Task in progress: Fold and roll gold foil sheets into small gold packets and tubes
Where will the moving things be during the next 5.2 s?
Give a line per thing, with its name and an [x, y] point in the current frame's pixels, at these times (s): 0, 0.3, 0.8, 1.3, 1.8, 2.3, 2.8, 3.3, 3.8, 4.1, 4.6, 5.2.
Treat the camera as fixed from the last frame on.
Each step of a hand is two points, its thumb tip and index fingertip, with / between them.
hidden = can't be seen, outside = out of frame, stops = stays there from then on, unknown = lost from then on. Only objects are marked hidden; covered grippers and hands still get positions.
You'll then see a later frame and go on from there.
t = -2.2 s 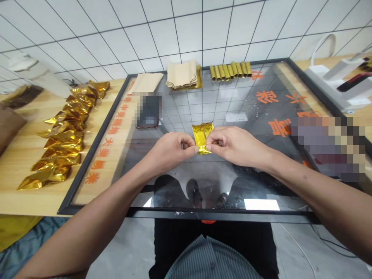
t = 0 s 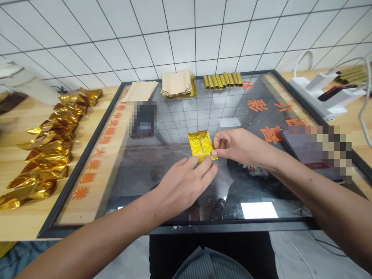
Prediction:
folded gold foil sheet: [202, 146] [202, 146] [202, 145] [204, 146] [204, 144] [201, 143] [209, 147] [210, 148] [205, 140] stops
left hand: [204, 176]/[213, 167] [205, 177]/[215, 169] [205, 177]/[216, 170] [196, 154]/[201, 147] [193, 134]/[195, 130] [183, 139]/[182, 140] [196, 152]/[196, 150] [195, 153]/[200, 151] [196, 151]/[196, 147] [196, 150]/[194, 149] [194, 148]/[192, 149] [196, 151]/[194, 149]
right hand: [215, 152]/[221, 150] [216, 150]/[221, 150] [216, 150]/[221, 150] [215, 151]/[220, 150] [216, 152]/[218, 150] [221, 139]/[219, 138] [224, 142]/[225, 144] [225, 139]/[221, 143] [226, 137]/[222, 141] [224, 142]/[218, 146] [219, 148]/[216, 146] [219, 145]/[218, 147]

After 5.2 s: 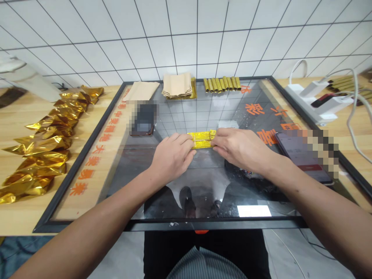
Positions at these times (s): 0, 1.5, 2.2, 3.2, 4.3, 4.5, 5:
left hand: [194, 151]/[192, 149] [191, 147]/[192, 151] [191, 146]/[192, 148] [188, 145]/[188, 149] [189, 145]/[188, 149] [189, 145]/[188, 149] [190, 148]/[190, 151]

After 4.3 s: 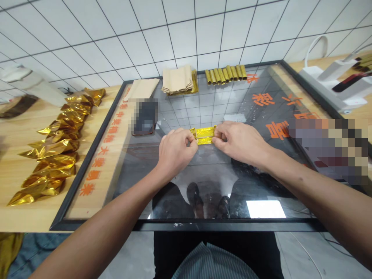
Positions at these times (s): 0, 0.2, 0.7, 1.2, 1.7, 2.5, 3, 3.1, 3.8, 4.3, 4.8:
left hand: [192, 143]/[191, 147] [191, 143]/[190, 147] [193, 146]/[192, 149] [194, 148]/[196, 150] [196, 148]/[195, 151] [197, 149]/[198, 154] [197, 149]/[197, 154] [197, 149]/[197, 155] [196, 148]/[197, 154] [195, 152]/[196, 151] [192, 150]/[193, 154]
right hand: [218, 138]/[219, 142] [218, 138]/[220, 142] [219, 142]/[222, 145] [220, 145]/[218, 147] [221, 145]/[217, 148] [222, 148]/[218, 149] [221, 146]/[219, 150] [221, 145]/[220, 150] [217, 144]/[220, 149] [217, 144]/[220, 148] [221, 150]/[219, 146]

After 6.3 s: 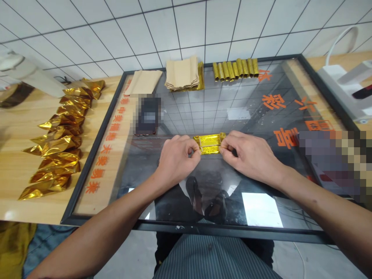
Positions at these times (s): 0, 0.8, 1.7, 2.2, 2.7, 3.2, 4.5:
right hand: [225, 149]/[225, 152] [225, 149]/[226, 153] [225, 149]/[224, 152] [224, 149]/[225, 151] [224, 149]/[225, 151] [226, 148]/[228, 149] [225, 161]/[214, 155]

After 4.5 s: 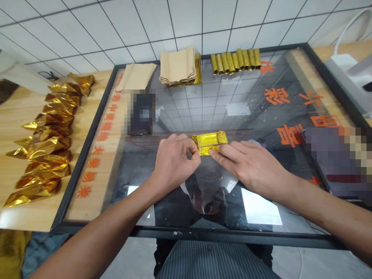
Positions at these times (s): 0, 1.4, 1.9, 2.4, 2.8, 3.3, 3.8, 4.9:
left hand: [193, 153]/[193, 157] [208, 173]/[208, 172] [206, 175]/[206, 173] [205, 176]/[205, 175] [207, 175]/[210, 169] [209, 176]/[210, 171] [208, 176]/[209, 171] [200, 169]/[208, 169]
right hand: [224, 162]/[213, 155] [227, 162]/[215, 156] [225, 162]/[215, 156] [226, 161]/[214, 153] [247, 150]/[229, 147] [243, 167]/[225, 155] [246, 167]/[232, 158] [225, 168]/[211, 154]

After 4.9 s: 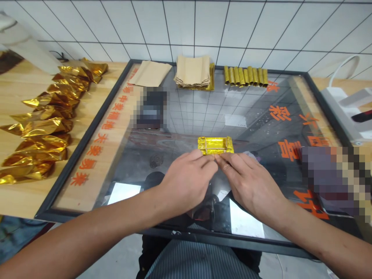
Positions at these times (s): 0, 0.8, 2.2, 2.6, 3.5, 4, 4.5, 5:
left hand: [205, 170]/[212, 171] [205, 156]/[202, 161] [201, 156]/[195, 157] [199, 157]/[198, 160] [199, 156]/[197, 155] [198, 156]/[202, 155] [192, 167]/[200, 160] [199, 171]/[202, 163]

